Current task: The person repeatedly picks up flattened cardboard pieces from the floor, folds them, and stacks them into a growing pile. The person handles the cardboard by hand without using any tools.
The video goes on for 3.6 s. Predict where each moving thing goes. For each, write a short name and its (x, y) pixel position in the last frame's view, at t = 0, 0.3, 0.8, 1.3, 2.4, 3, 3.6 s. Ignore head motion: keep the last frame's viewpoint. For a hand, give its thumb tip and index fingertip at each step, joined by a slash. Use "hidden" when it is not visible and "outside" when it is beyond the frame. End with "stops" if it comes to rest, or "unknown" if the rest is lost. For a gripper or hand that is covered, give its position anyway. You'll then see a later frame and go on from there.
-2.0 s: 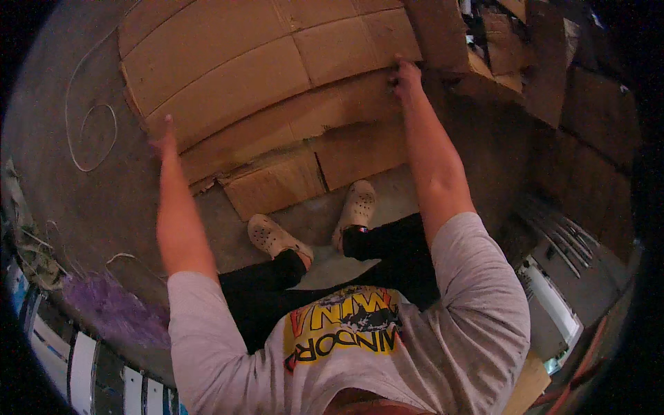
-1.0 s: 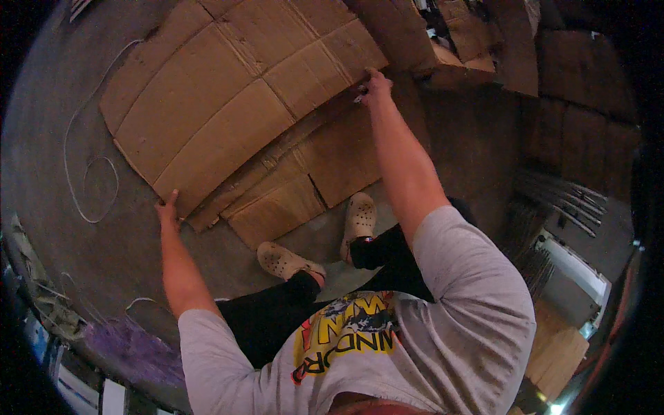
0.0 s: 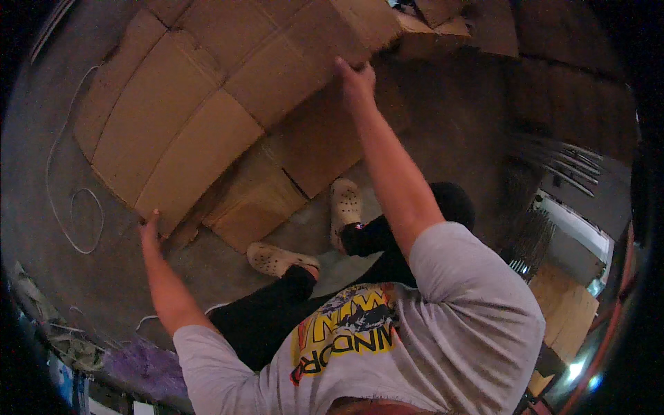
stack of flattened brown cardboard boxes: (218, 88) (257, 99) (246, 90) (225, 84) hidden (560, 382) hidden
left hand: (159, 211)/(145, 219) (195, 229)/(176, 226) (208, 228)/(188, 232) (182, 215)/(173, 215) unknown
right hand: (342, 64)/(352, 60) (376, 113)/(392, 112) (382, 110)/(399, 106) (365, 76)/(372, 64) unknown

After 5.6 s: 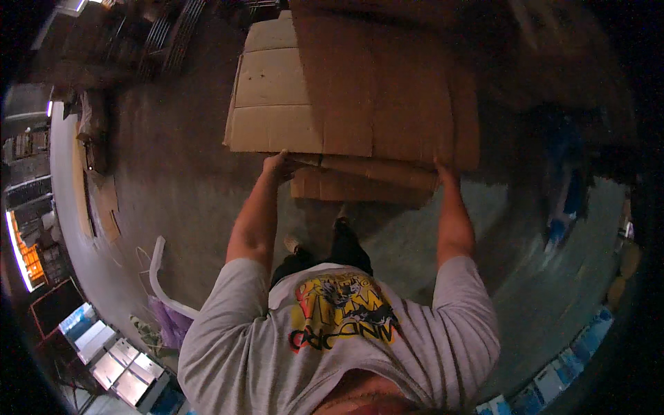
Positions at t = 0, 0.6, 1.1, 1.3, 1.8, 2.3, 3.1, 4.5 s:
stack of flattened brown cardboard boxes: (351, 93) (326, 95) (290, 107) (276, 118) (276, 118) (315, 102) (307, 100) (256, 104)
flattened cardboard box with blue stripe: hidden hidden (332, 84) (317, 87) (331, 87) (584, 193) (550, 164) (329, 97)
left hand: (287, 147)/(285, 152) (258, 135)/(249, 136) (253, 132)/(247, 128) (271, 133)/(268, 128) (284, 153)/(284, 149) (253, 127)/(231, 134) (251, 134)/(226, 122) (238, 132)/(234, 129)
right hand: (434, 159)/(445, 161) (426, 154)/(432, 155) (412, 130)/(410, 136) (333, 150)/(331, 135) (359, 161)/(360, 141) (541, 306)/(539, 299) (515, 296)/(517, 293) (289, 137)/(295, 117)

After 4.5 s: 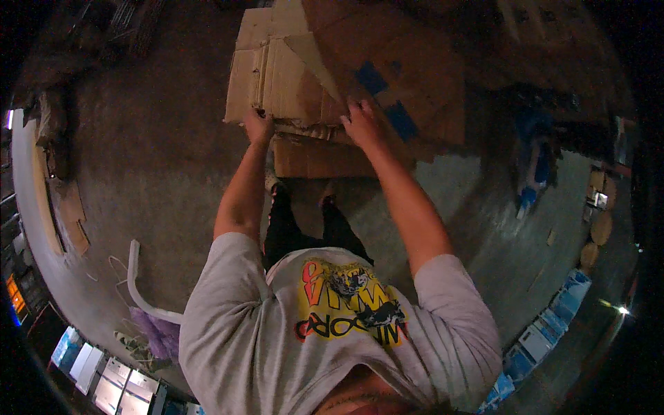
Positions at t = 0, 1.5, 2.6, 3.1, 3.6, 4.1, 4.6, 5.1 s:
stack of flattened brown cardboard boxes: (296, 81) (68, 172) stops
flattened cardboard box with blue stripe: (379, 81) (357, 22) stops
bunch of torn cardboard pieces: (73, 218) (73, 218) (73, 218) (73, 218) (80, 224) (82, 224) (84, 231) (75, 239)
left hand: (268, 113)/(259, 110) (233, 263)/(232, 265) (133, 256)/(139, 257) (78, 273)/(82, 276) (84, 233)/(88, 235) (82, 226)/(85, 226) (87, 242)/(90, 243) (82, 254)/(86, 255)
right hand: (344, 119)/(349, 99) (326, 167)/(327, 164) (61, 183)/(65, 176) (74, 195)/(77, 190) (84, 212)/(88, 208) (85, 203)/(88, 202) (79, 222)/(83, 220) (68, 236)/(70, 234)

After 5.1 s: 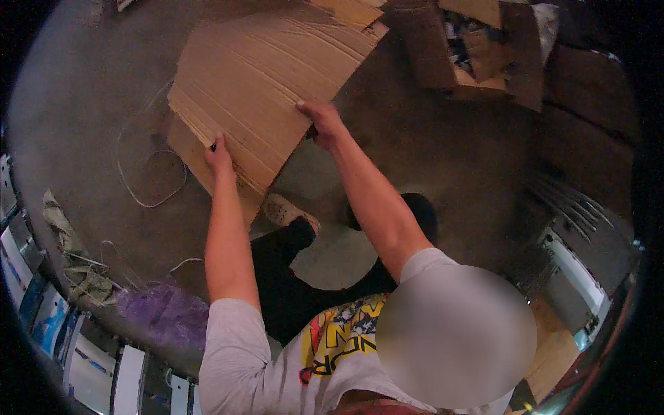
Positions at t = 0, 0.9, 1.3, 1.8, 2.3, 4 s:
bunch of torn cardboard pieces: (265, 93) (472, 387) (415, 377) (412, 381) (434, 390) (450, 326)
left hand: (219, 135)/(216, 138) (278, 186)/(273, 185) (415, 214)/(413, 212) (444, 231)/(443, 224) (452, 297)/(453, 291) (333, 350)/(330, 345)
right hand: (301, 101)/(300, 96) (424, 391)/(423, 383) (378, 375)/(377, 369) (377, 384)/(376, 377) (399, 391)/(398, 385) (375, 332)/(376, 327)

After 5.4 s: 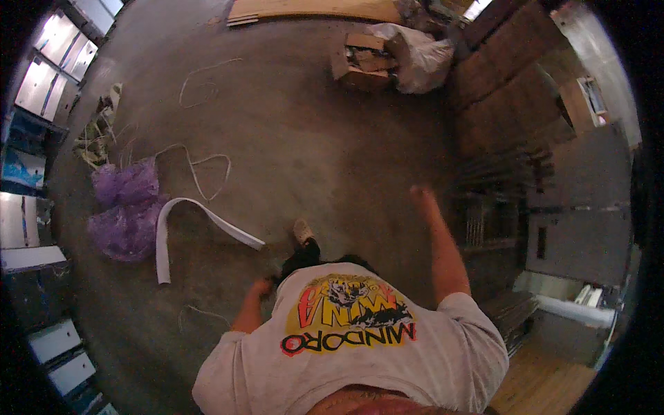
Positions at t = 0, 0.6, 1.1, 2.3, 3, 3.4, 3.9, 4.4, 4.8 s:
long flattened cardboard box with red logo: (316, 8) (316, 8) (316, 8) (291, 18) outside outside outside outside outside
left hand: (269, 281)/(265, 277) (234, 147)/(235, 151) (216, 38)/(217, 41) outside/(272, 1) outside outside outside outside outside
right hand: (416, 192)/(420, 189) (364, 93)/(369, 97) (314, 14)/(315, 19) (311, 14)/(309, 19) outside outside outside outside outside

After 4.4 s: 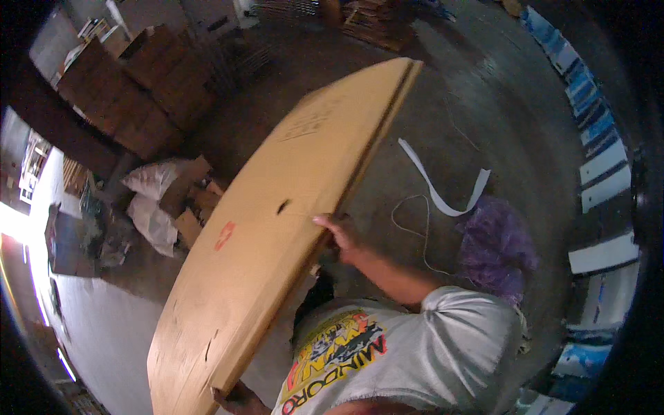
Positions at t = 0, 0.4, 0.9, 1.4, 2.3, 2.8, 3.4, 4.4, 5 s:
long flattened cardboard box with red logo: (259, 233) (268, 250) (255, 302) (253, 313) (269, 301) (271, 282) (240, 278) stops
left hand: (215, 379)/(216, 366) (163, 316)/(172, 307) (176, 338)/(183, 333) (165, 350)/(169, 344) (213, 356)/(219, 353) (212, 346)/(218, 343) (279, 386)/(278, 385) outside outside
right hand: (321, 213)/(319, 210) (365, 276)/(367, 267) (376, 353)/(372, 342) (329, 343)/(332, 337) (299, 300)/(305, 300) (296, 278)/(301, 280) (339, 291)/(339, 294) (195, 391)/(200, 387) outside

